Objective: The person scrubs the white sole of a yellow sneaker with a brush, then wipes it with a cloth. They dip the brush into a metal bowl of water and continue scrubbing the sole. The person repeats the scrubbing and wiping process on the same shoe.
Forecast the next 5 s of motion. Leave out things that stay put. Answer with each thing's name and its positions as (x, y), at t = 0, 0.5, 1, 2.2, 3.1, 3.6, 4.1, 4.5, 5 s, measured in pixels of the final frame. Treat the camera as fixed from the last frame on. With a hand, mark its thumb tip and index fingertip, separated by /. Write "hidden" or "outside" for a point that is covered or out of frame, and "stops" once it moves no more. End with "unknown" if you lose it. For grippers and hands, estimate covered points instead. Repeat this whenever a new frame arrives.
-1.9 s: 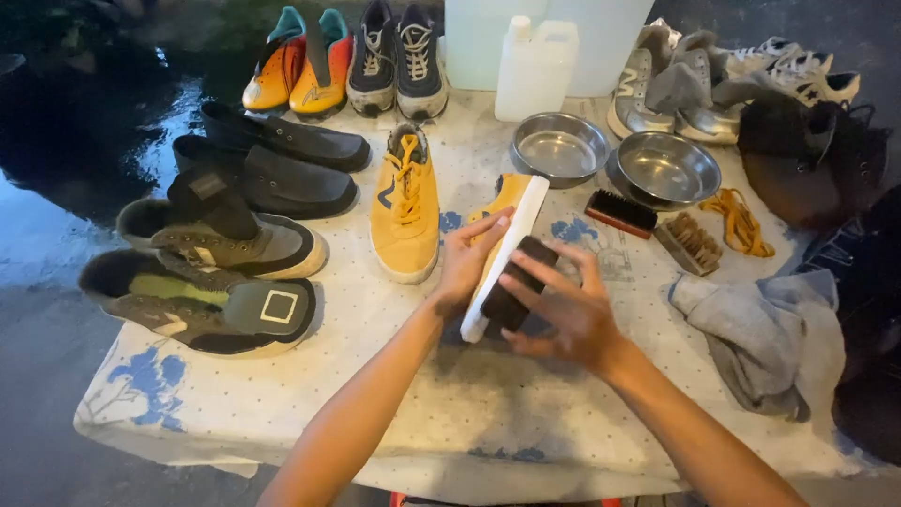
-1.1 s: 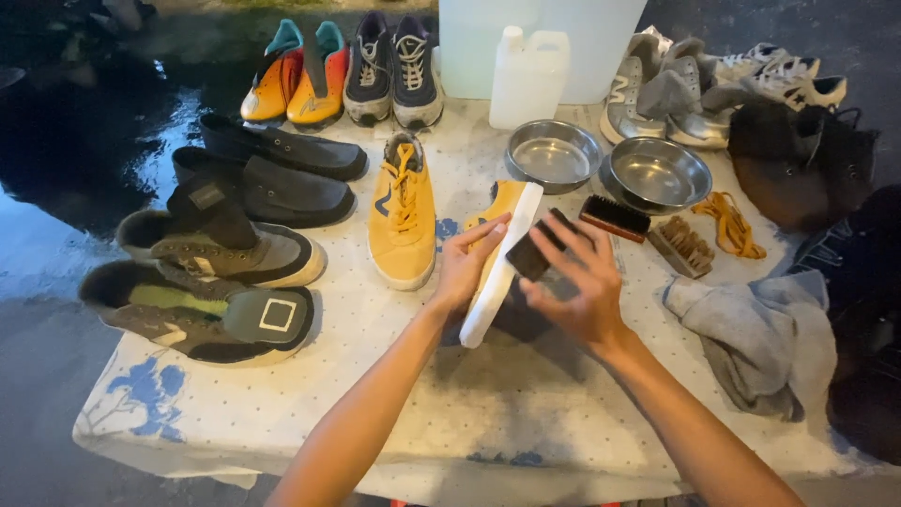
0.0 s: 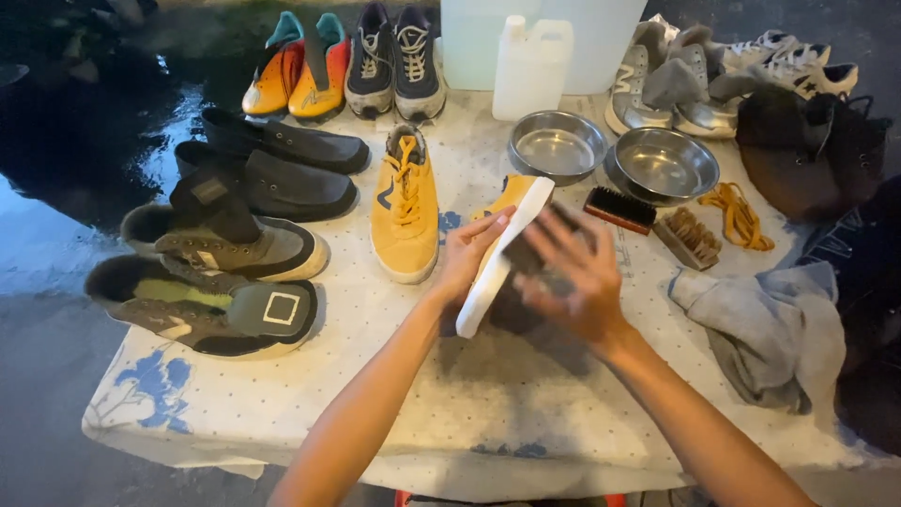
black brush with white bristles: (536, 241) (533, 257) (536, 252) (521, 277) (525, 270) (545, 239) (532, 263) (545, 238) (503, 300)
right hand: (519, 279)/(527, 231) (520, 295)/(523, 247) (523, 289)/(527, 241) (503, 322)/(507, 271) (506, 314)/(510, 264) (524, 273)/(533, 229) (508, 303)/(515, 258) (526, 270)/(537, 226) (485, 354)/(479, 308)

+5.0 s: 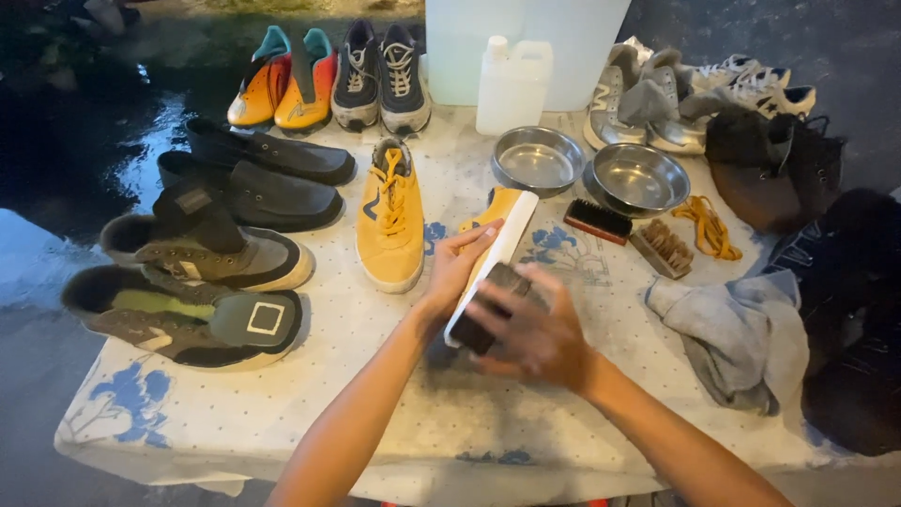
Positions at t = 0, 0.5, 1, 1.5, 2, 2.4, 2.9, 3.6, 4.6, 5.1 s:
yellow sneaker with white sole, no laces: (490, 261) (491, 259) (491, 258) (493, 261) (494, 258) (491, 259) (490, 260) (492, 262) (482, 262) (460, 253)
black brush with white bristles: (489, 308) (505, 286) (489, 309) (514, 269) (506, 285) (507, 279) (516, 261) (553, 247) (561, 247) (531, 293)
left hand: (501, 233)/(501, 220) (505, 233)/(506, 221) (504, 234)/(505, 222) (505, 234)/(506, 223) (512, 240)/(513, 225) (503, 234)/(505, 223) (506, 233)/(506, 221) (500, 234)/(501, 221) (483, 227)/(479, 213) (458, 217)/(454, 204)
right hand: (471, 362)/(465, 317) (479, 338)/(480, 282) (472, 355)/(464, 314) (492, 307)/(501, 261) (485, 328)/(485, 278) (490, 319)/(490, 269) (504, 296)/(505, 250) (581, 255)/(555, 218) (615, 239)/(580, 207) (546, 254)/(542, 260)

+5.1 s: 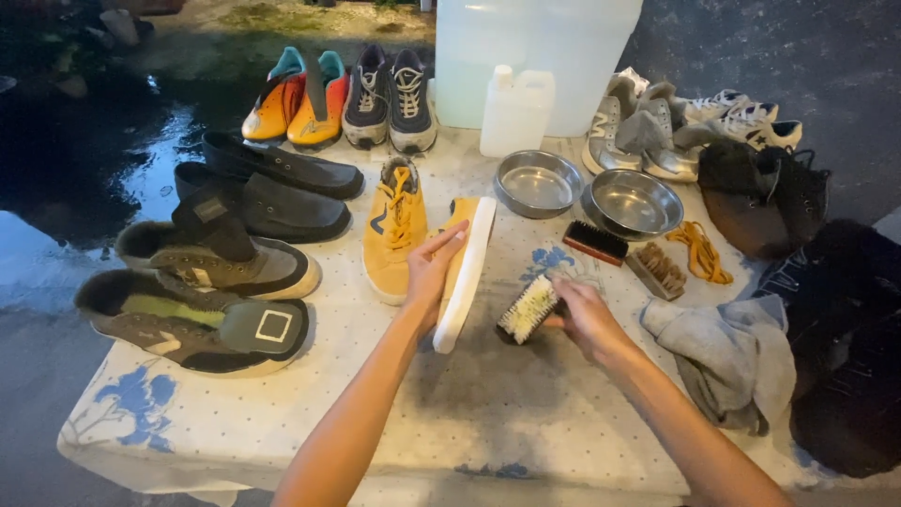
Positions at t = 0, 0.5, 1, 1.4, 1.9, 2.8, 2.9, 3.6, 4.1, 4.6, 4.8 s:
black brush with white bristles: (531, 310) (529, 309) (529, 309) (529, 309) (529, 309) (511, 288) (520, 288) (495, 286) (487, 305) (486, 317) (502, 286)
red-brown brush with black bristles: (594, 242) (586, 242) (592, 266) (635, 322) (632, 329) stops
left hand: (462, 234)/(459, 222) (466, 237)/(460, 221) (467, 235)/(462, 219) (469, 238)/(470, 225) (478, 242)/(473, 225) (480, 243)/(475, 226) (479, 244)/(475, 228) (480, 241)/(479, 227) stops
right hand: (546, 273)/(542, 279) (584, 260)/(589, 230) (585, 285)/(609, 269) (627, 344)/(652, 334) (508, 362)/(555, 270) (511, 342)/(507, 240) (506, 338)/(512, 228) (485, 328)/(483, 266) (475, 350)/(472, 293) (471, 363)/(477, 309) (480, 323)/(494, 267)

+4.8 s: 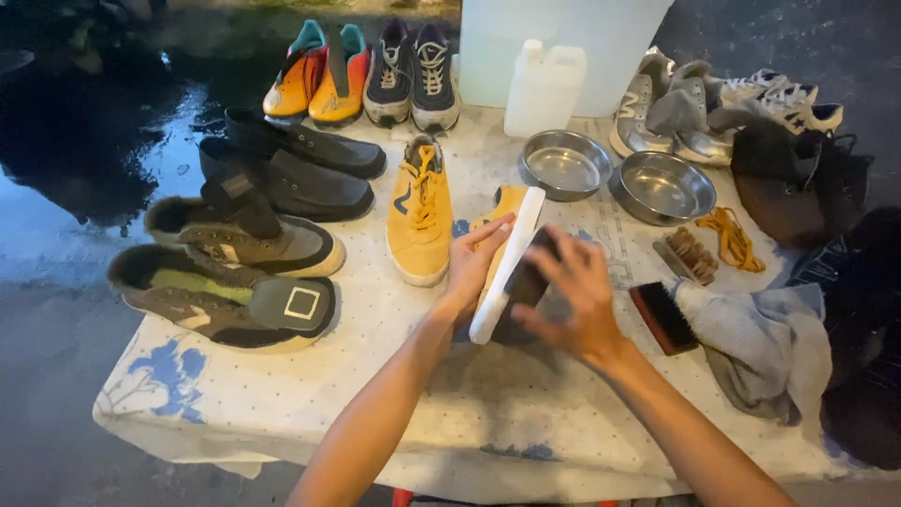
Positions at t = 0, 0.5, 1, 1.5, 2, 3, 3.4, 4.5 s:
black brush with white bristles: (532, 269) (533, 264) (527, 283) (518, 298) (524, 267) (579, 147) (556, 161) (561, 172)
gray cloth: (757, 348) (757, 348) (757, 348) (757, 348) (757, 348) (757, 348) (757, 348) (738, 332)
right hand: (508, 306)/(525, 249) (515, 300)/(531, 246) (507, 324)/(518, 266) (504, 342)/(509, 284) (504, 305)/(517, 252) (559, 159)/(574, 139) (538, 173)/(559, 157) (749, 328)/(758, 310)

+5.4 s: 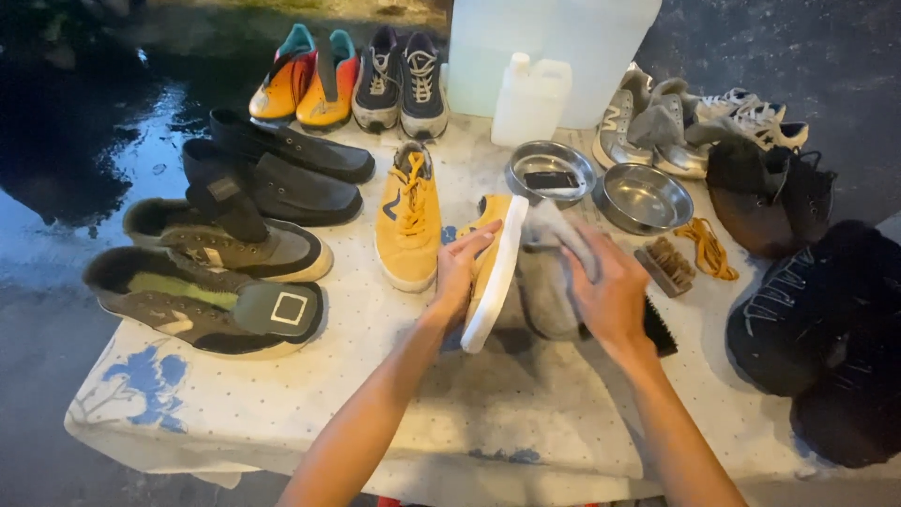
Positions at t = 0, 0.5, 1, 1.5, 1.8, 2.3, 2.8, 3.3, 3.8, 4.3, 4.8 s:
yellow sneaker with white sole, no laces: (493, 268) (494, 271) (497, 266) (502, 267) (504, 266) (508, 268) (507, 266) (508, 267) (503, 266) (508, 273) (506, 250)
gray cloth: (558, 270) (524, 297) (517, 311) (516, 318) (513, 331) (527, 341) (536, 359) (540, 366) (527, 363) (597, 290) (539, 285)
right hand: (558, 251)/(568, 232) (517, 258)/(504, 240) (511, 289)/(491, 275) (495, 316)/(481, 299) (486, 336)/(472, 317) (525, 369)/(484, 327) (530, 390)/(478, 353) (586, 354)/(589, 321) (527, 409)/(530, 362) (590, 306)/(601, 293) (510, 320)/(496, 298)

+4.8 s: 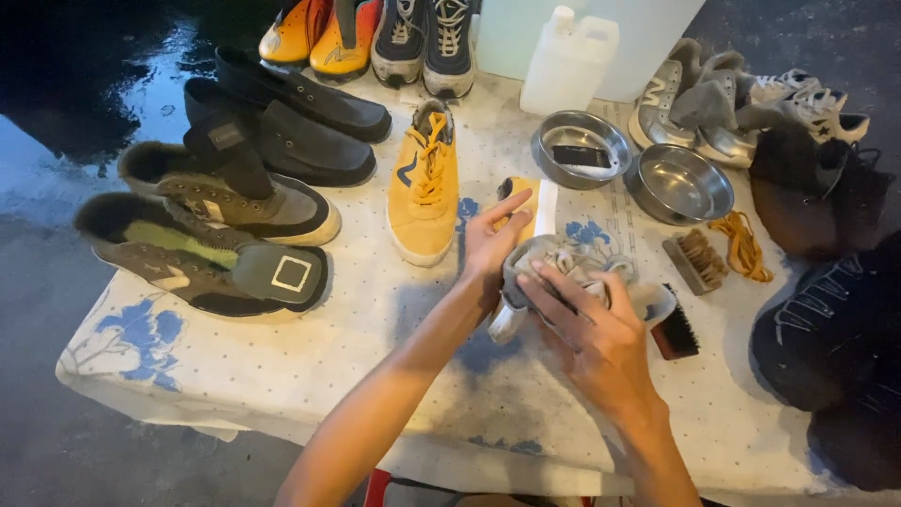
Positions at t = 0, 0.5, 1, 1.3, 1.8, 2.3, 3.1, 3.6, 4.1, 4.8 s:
yellow sneaker with white sole, no laces: (528, 230) (526, 253) (525, 235) (523, 249) (528, 248) (517, 245) (513, 206) (513, 222) (504, 244) (501, 244)
gray cloth: (577, 282) (602, 319) (581, 293) (565, 340) (583, 352) (620, 322) (607, 337) (600, 332) (574, 342) (574, 342)
left hand: (531, 215)/(531, 192) (526, 213)/(530, 194) (521, 212)/(524, 190) (522, 213)/(524, 196) (527, 213)/(530, 196) (530, 202)/(534, 189) (540, 190)/(567, 165) (535, 186)/(546, 159) (515, 207)/(513, 183) (510, 217)/(505, 182)
right hand: (530, 309)/(517, 284) (563, 344)/(569, 321) (551, 314)/(513, 295) (539, 371)/(491, 345) (521, 380)/(504, 361) (595, 361)/(570, 342) (579, 365)/(570, 337) (566, 354)/(561, 348) (689, 305)/(689, 285) (582, 172)/(571, 147)

